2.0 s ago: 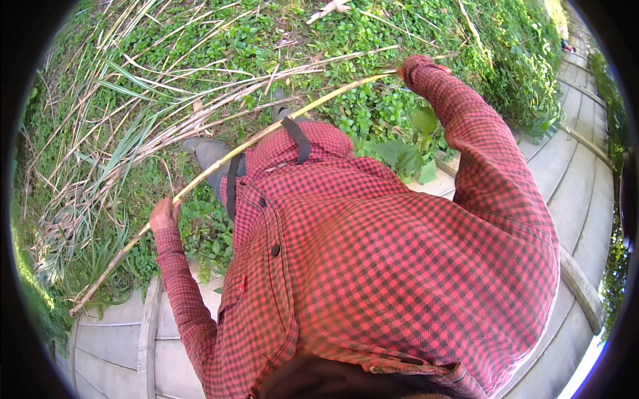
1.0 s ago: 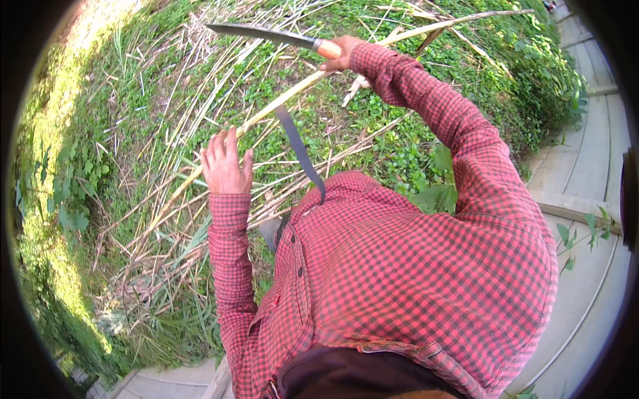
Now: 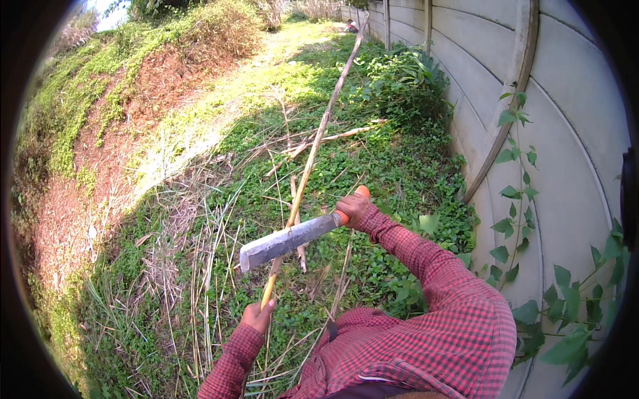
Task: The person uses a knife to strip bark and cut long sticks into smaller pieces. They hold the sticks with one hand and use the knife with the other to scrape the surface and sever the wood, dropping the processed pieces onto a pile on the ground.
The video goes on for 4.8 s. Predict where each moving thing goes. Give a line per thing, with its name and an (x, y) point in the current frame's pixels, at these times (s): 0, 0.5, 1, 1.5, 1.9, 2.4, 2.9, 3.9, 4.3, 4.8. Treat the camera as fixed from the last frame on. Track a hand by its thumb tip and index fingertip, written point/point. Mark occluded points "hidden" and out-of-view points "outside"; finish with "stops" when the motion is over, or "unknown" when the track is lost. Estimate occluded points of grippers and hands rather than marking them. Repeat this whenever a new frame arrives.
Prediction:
machete with orange handle: (300, 234) (347, 98) (349, 136) (305, 236) (283, 273) (265, 269) (319, 251) (337, 158) (349, 138) (362, 136)
long yellow cane stalk: (285, 239) (287, 240) (297, 256) (320, 297) (302, 314) (288, 301) (284, 293) (277, 313) (261, 342) (273, 330)
left hand: (271, 303)/(266, 320) (268, 336)/(261, 353) (264, 339)/(262, 351) (281, 378)/(272, 375) outside (249, 376)/(249, 361) (273, 349)/(274, 327) outside outside outside
right hand: (340, 213)/(342, 206) (358, 142)/(364, 134) (367, 171)/(372, 165) (347, 242)/(343, 231) (320, 282)/(318, 269) (303, 276)/(302, 264) (348, 238)/(343, 233) (359, 166)/(360, 161) (369, 153)/(368, 149) (366, 160)/(370, 159)

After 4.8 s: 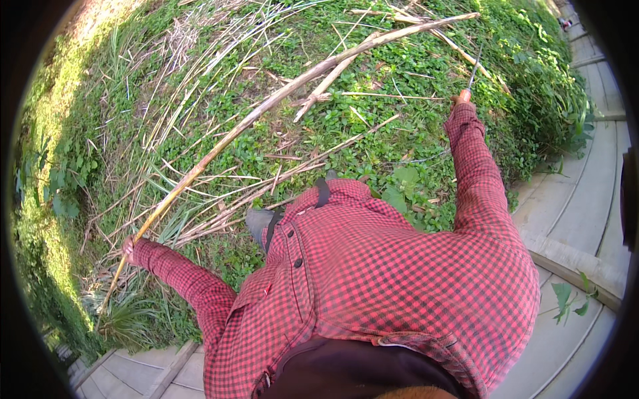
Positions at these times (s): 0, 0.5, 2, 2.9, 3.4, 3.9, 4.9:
machete with orange handle: (473, 76) (372, 53) (316, 94) (278, 122) (290, 37) (271, 74) (358, 40)
long yellow cane stalk: (210, 158) (261, 147) (253, 150) (235, 162) (213, 167) (193, 175) (237, 167)
left hand: (121, 256)/(125, 252) (185, 180)/(186, 182) (179, 178)/(186, 168) (217, 180)/(215, 184) (211, 175)/(208, 181) (177, 204)/(183, 186) (193, 249)/(186, 252)
right hand: (450, 97)/(454, 101) (366, 90)/(372, 75) (332, 126)/(343, 112) (322, 135)/(325, 126) (334, 62)/(332, 53) (318, 77)/(313, 63) (381, 70)/(385, 62)

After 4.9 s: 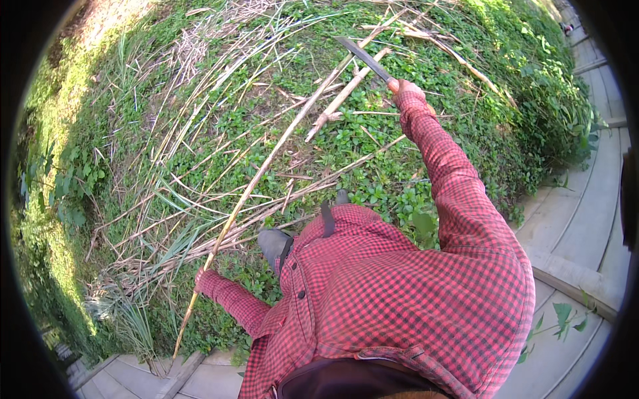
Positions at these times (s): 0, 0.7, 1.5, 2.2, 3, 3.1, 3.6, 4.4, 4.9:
machete with orange handle: (372, 65) (429, 106) (418, 112) (435, 90) (376, 88) (375, 100) (397, 126) (487, 60) (497, 67)
long yellow cane stalk: (250, 190) (294, 246) (329, 187) (334, 178) (335, 167) (341, 163) (345, 181) (364, 199) (362, 195)
left hand: (207, 271)/(199, 273) (243, 301)/(239, 308) (343, 179)/(339, 180) (332, 186)/(323, 194) (333, 168)/(331, 183) (339, 167)/(336, 179) (349, 183)/(341, 182) (365, 203)/(357, 203) (361, 200)/(352, 202)
right hand: (395, 97)/(399, 88) (449, 112)/(452, 104) (440, 124)/(442, 116) (447, 123)/(454, 120) (357, 135)/(366, 133) (362, 131)/(374, 132) (423, 133)/(423, 126) (492, 59)/(505, 58) (508, 86)/(512, 83)

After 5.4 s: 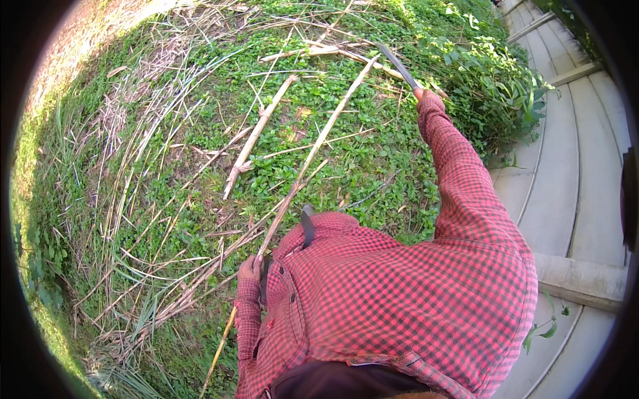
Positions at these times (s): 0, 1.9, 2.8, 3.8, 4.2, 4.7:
machete with orange handle: (403, 72) (174, 335) (285, 373) (385, 312) (405, 309) (366, 310)
long yellow cane stalk: (262, 249) hidden (357, 346) (329, 347) (335, 350) (338, 334)
right hand: (417, 92)/(424, 96) (193, 320)/(184, 314) (269, 368)/(271, 361) (372, 311)/(368, 305) (400, 306)/(394, 300) (364, 304)/(357, 298)

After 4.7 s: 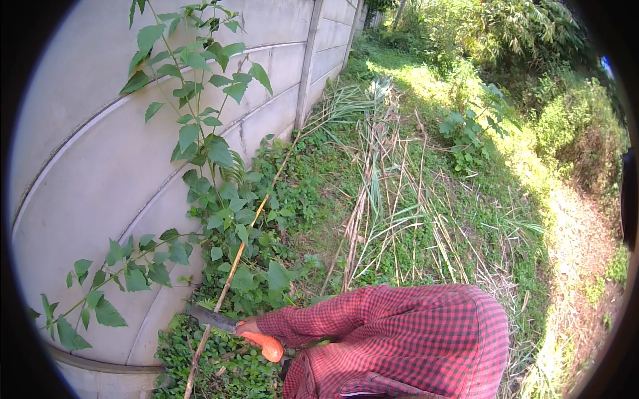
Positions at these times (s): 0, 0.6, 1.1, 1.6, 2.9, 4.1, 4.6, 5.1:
machete with orange handle: (230, 325) (230, 367) (232, 348) (180, 314) (158, 313) (162, 262) (255, 274) (306, 228)
long yellow cane stalk: (230, 279) (216, 341) (194, 356) (173, 349) (169, 344) (186, 289) (165, 258) (180, 224)
left hand: outside/(157, 392) outside outside unknown
right hand: (236, 331)/(244, 333) (240, 371)/(243, 368) (242, 363)/(241, 357) (207, 326)/(199, 312) (185, 322)/(171, 311) (202, 283)/(193, 261) (284, 305)/(282, 290) (320, 264)/(317, 249)

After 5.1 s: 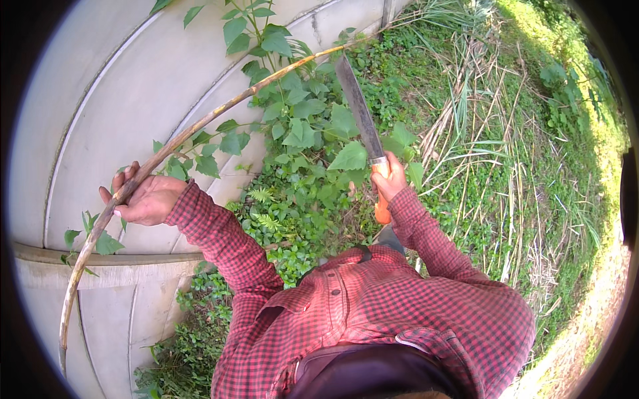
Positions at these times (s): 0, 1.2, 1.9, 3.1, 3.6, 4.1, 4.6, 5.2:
machete with orange handle: (366, 132) (330, 122) (327, 130) (324, 153) (314, 165) (274, 196) (302, 137) (309, 125)
long yellow cane stalk: (205, 122) (209, 221) (221, 213) (234, 245) (209, 224) (210, 221) (252, 238) (297, 212)
left hand: (114, 215)/(104, 188) outside/(121, 388) (165, 301)/(166, 283) (170, 365)/(178, 346) (137, 359)/(138, 334) (131, 351)/(138, 333) (203, 363)/(212, 346) (283, 289)/(279, 293)
right hand: (373, 175)/(375, 157) (339, 162)/(342, 141) (336, 151)/(341, 143) (322, 175)/(326, 176) (315, 184)/(316, 182) (299, 216)/(298, 209) (289, 160)/(297, 152) (306, 171)/(310, 153)

